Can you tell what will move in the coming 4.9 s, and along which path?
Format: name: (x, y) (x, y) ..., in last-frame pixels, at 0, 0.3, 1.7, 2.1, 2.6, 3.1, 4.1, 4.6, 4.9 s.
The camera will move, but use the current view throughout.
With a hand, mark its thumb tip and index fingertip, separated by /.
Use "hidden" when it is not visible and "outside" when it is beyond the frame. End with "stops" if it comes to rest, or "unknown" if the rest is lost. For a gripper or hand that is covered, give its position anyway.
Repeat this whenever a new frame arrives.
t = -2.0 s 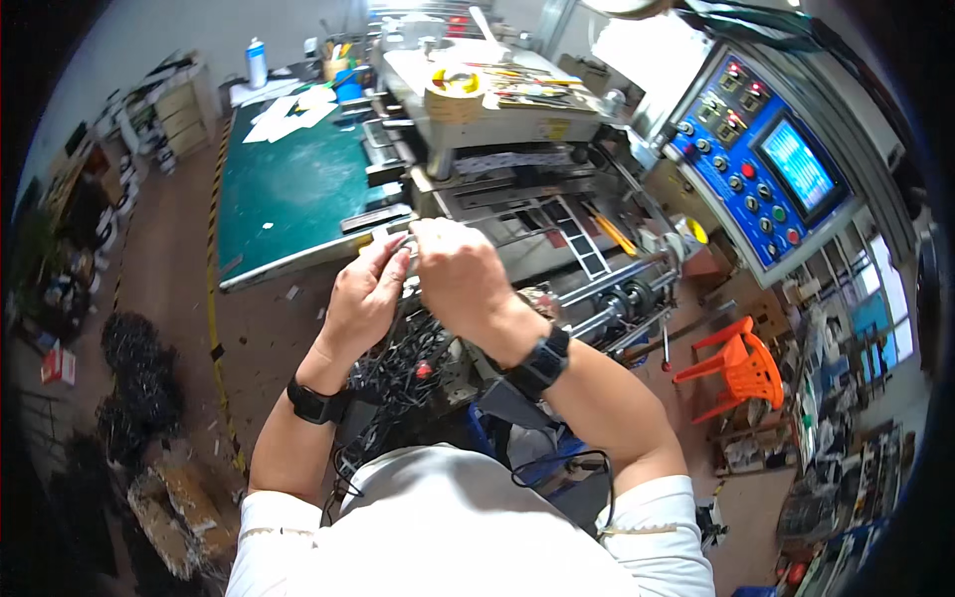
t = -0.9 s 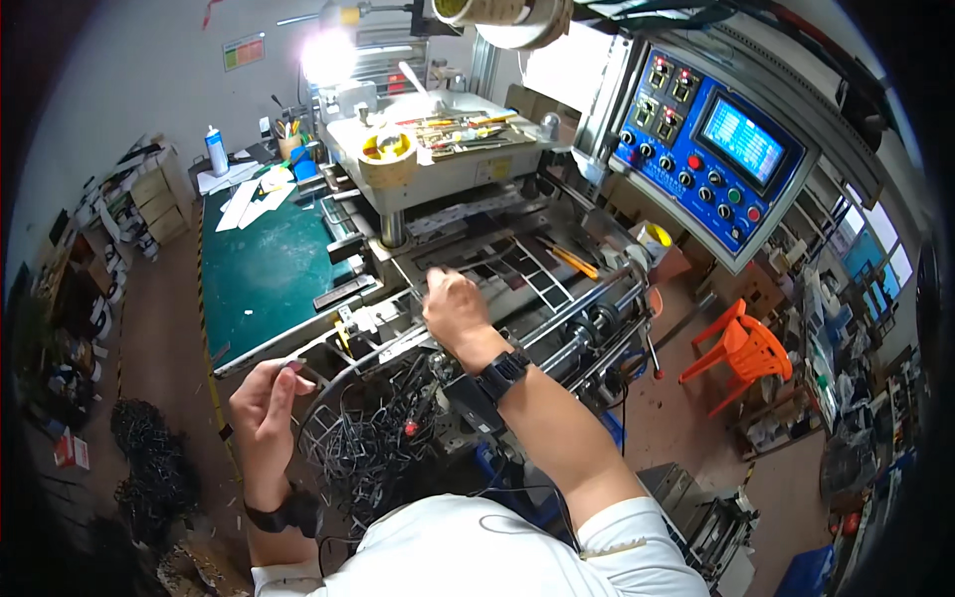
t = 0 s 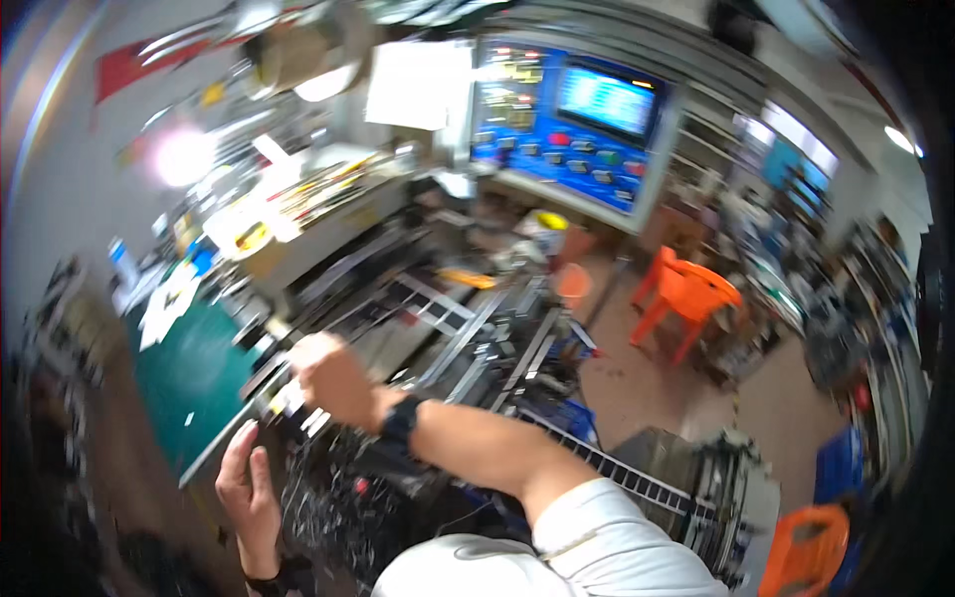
black ladder-shaped waste strip: (284, 382) (338, 329) (267, 431) (302, 419) (316, 376) (281, 409) (291, 433) (291, 425) (276, 426)
left hand: (258, 450)/(253, 428) (275, 378)/(290, 383) (232, 479)/(241, 475) (259, 487)/(242, 474) (306, 386)/(296, 366) (247, 413)/(266, 416) (239, 508)/(241, 501) (242, 527)/(233, 517) (222, 508)/(209, 494)
right hand: (305, 384)/(304, 372) (284, 390)/(291, 380) (318, 356)/(323, 358) (328, 358)/(306, 347) (312, 372)/(289, 361) (303, 365)/(282, 347) (318, 372)/(311, 354) (311, 377)/(292, 363) (300, 396)/(286, 377)

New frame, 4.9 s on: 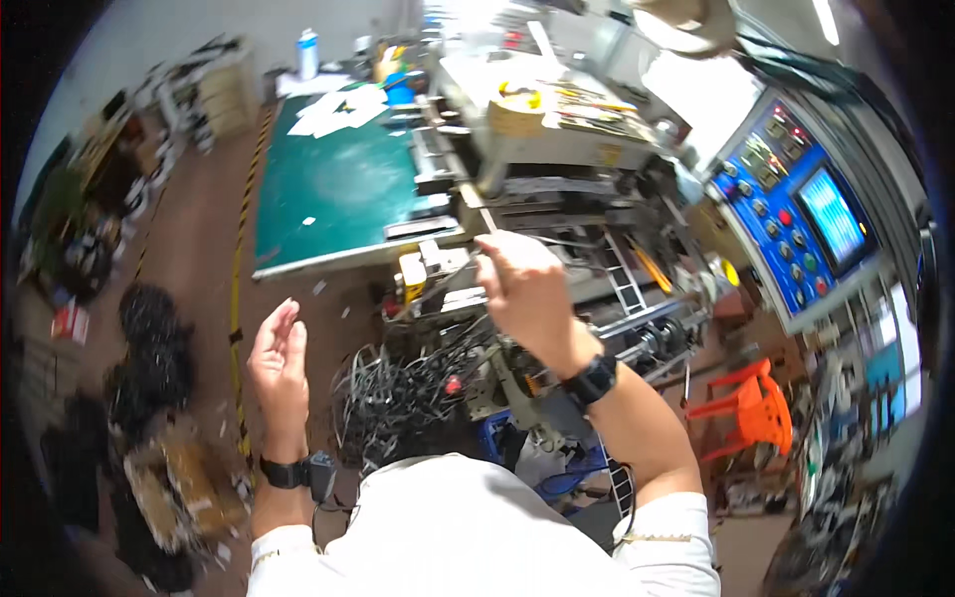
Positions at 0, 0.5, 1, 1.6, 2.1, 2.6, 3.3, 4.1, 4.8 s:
black ladder-shaped waste strip: (436, 284) (538, 250) (517, 240) (526, 221) hidden hidden hidden hidden (346, 240)
left hand: (298, 326)/(291, 305) (499, 216)/(499, 222) (487, 247)/(470, 245) (464, 206)/(454, 214) (389, 174)/(374, 169) (377, 137)/(352, 138) (367, 125)/(343, 124) (310, 134)/(299, 126) (184, 254)/(185, 266)
right hand: (486, 272)/(482, 245) (474, 301)/(484, 275) (451, 330)/(463, 282) (572, 508)/(573, 495) outside (497, 586)/(496, 589) (502, 592)/(504, 595) (502, 593)/(504, 594) (535, 589)/(544, 591)

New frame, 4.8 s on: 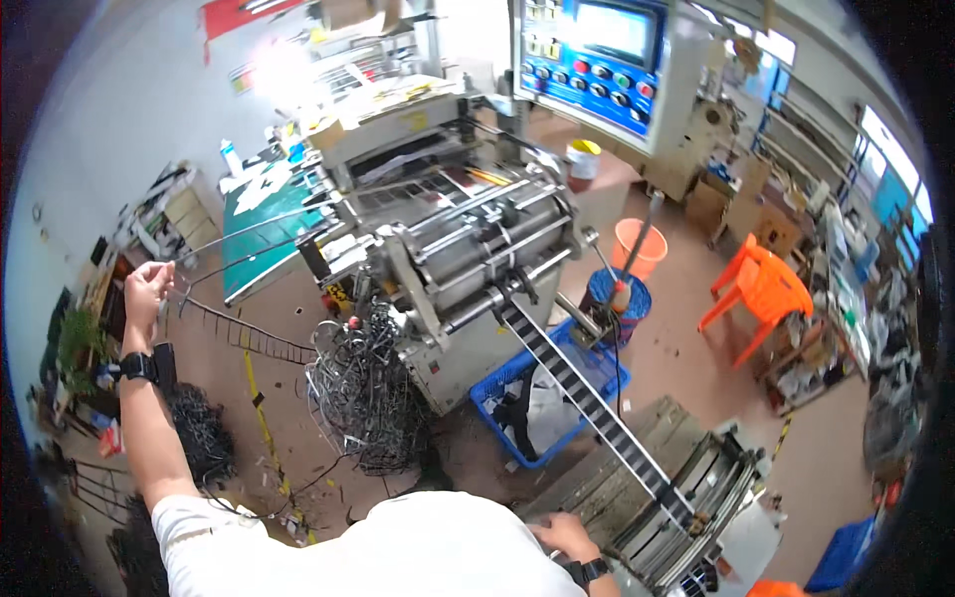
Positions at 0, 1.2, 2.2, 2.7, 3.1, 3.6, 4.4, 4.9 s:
black ladder-shaped waste strip: (246, 239) (232, 277) (309, 247) (302, 252) (307, 232) (295, 241) (321, 270) (303, 254)
left hand: (169, 263)/(171, 272) (116, 333)/(135, 328) (307, 267)/(307, 250) (284, 250)/(295, 252) (256, 247)/(267, 249) (237, 253)/(251, 253) (299, 263)/(304, 253) (295, 238)/(306, 246)
right hand: (527, 525)/(548, 530) (355, 211)/(361, 206) (324, 247)/(315, 224) (315, 240)/(309, 217) (356, 212)/(369, 194) (348, 222)/(349, 208) (335, 234)/(324, 223) (321, 228)/(306, 213)

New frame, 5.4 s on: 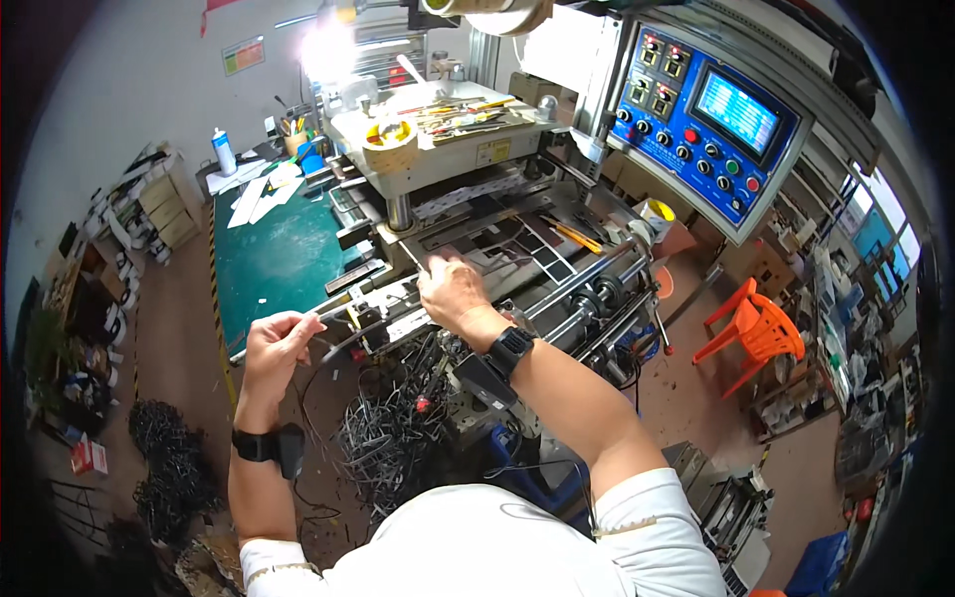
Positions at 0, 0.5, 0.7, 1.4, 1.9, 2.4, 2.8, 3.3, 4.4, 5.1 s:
black ladder-shaped waste strip: (366, 313) (343, 324) (332, 340) (385, 338) (385, 328) (379, 320) (371, 320) (354, 351) (379, 313) (362, 325)
left hand: (315, 318)/(322, 335) (282, 333)/(292, 346) (267, 353)/(278, 369) (310, 380)/(310, 370) (377, 323)/(388, 325) (341, 330)/(354, 335) (313, 336)/(328, 342) (295, 392)/(301, 387) (348, 315)/(359, 322) (311, 335)/(324, 342)
right hand: (420, 285)/(428, 276) (423, 290)/(426, 281) (420, 290)/(418, 279) (410, 312)/(401, 296) (395, 325)/(376, 306) (428, 276)/(433, 257) (433, 284)/(436, 276) (420, 293)/(414, 280) (410, 283)/(412, 254) (422, 288)/(422, 280)

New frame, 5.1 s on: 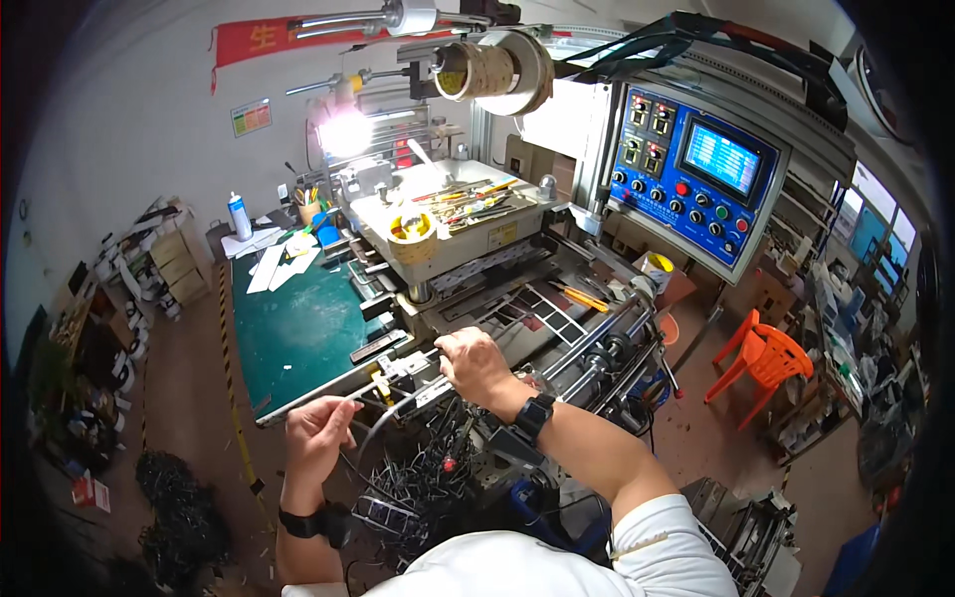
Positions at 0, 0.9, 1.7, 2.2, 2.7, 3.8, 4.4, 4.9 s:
black ladder-shaped waste strip: (391, 393) (388, 440) (436, 374) (419, 350) hidden hidden hidden hidden
left hand: (346, 402)/(358, 408) (327, 465)/(325, 457) (423, 374)/(405, 375) (379, 357)/(372, 362) (276, 329)/(262, 329) (349, 332)/(327, 330) (334, 340)/(311, 338) (311, 353)/(288, 350)
right hand: (444, 357)/(443, 349) (422, 387)/(412, 375) (395, 439)/(402, 416) (558, 491)/(555, 462) outside outside stops

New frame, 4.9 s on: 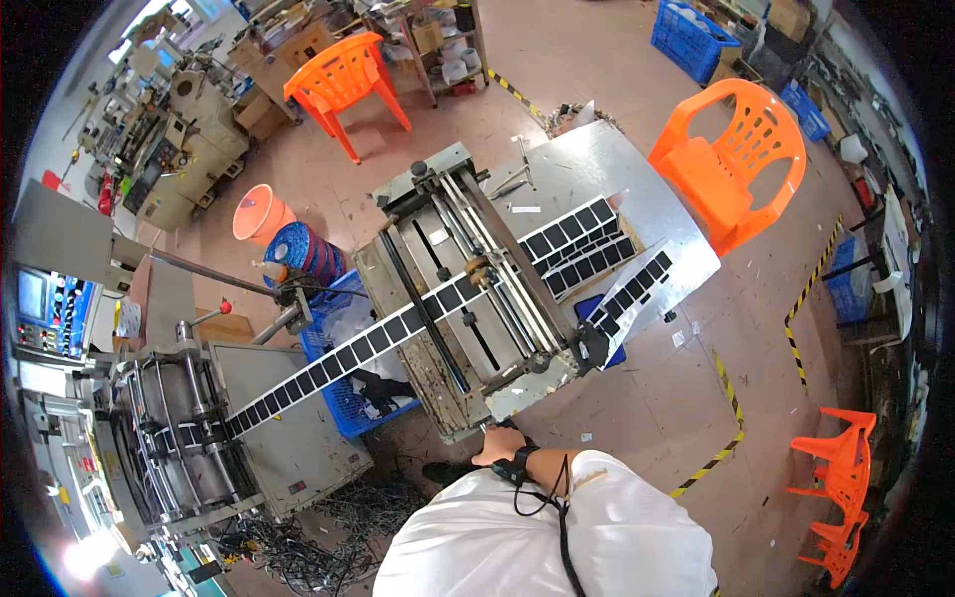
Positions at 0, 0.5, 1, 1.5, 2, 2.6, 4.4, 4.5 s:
black ladder-shaped waste strip: hidden hidden hidden hidden hidden outside (204, 589) (205, 589)
right hand: (478, 460)/(493, 437) (478, 458)/(494, 438) (478, 458)/(496, 441) (480, 459)/(497, 444) (483, 459)/(502, 439) (384, 488)/(381, 462) (191, 582)/(190, 578) (192, 584)/(190, 579)

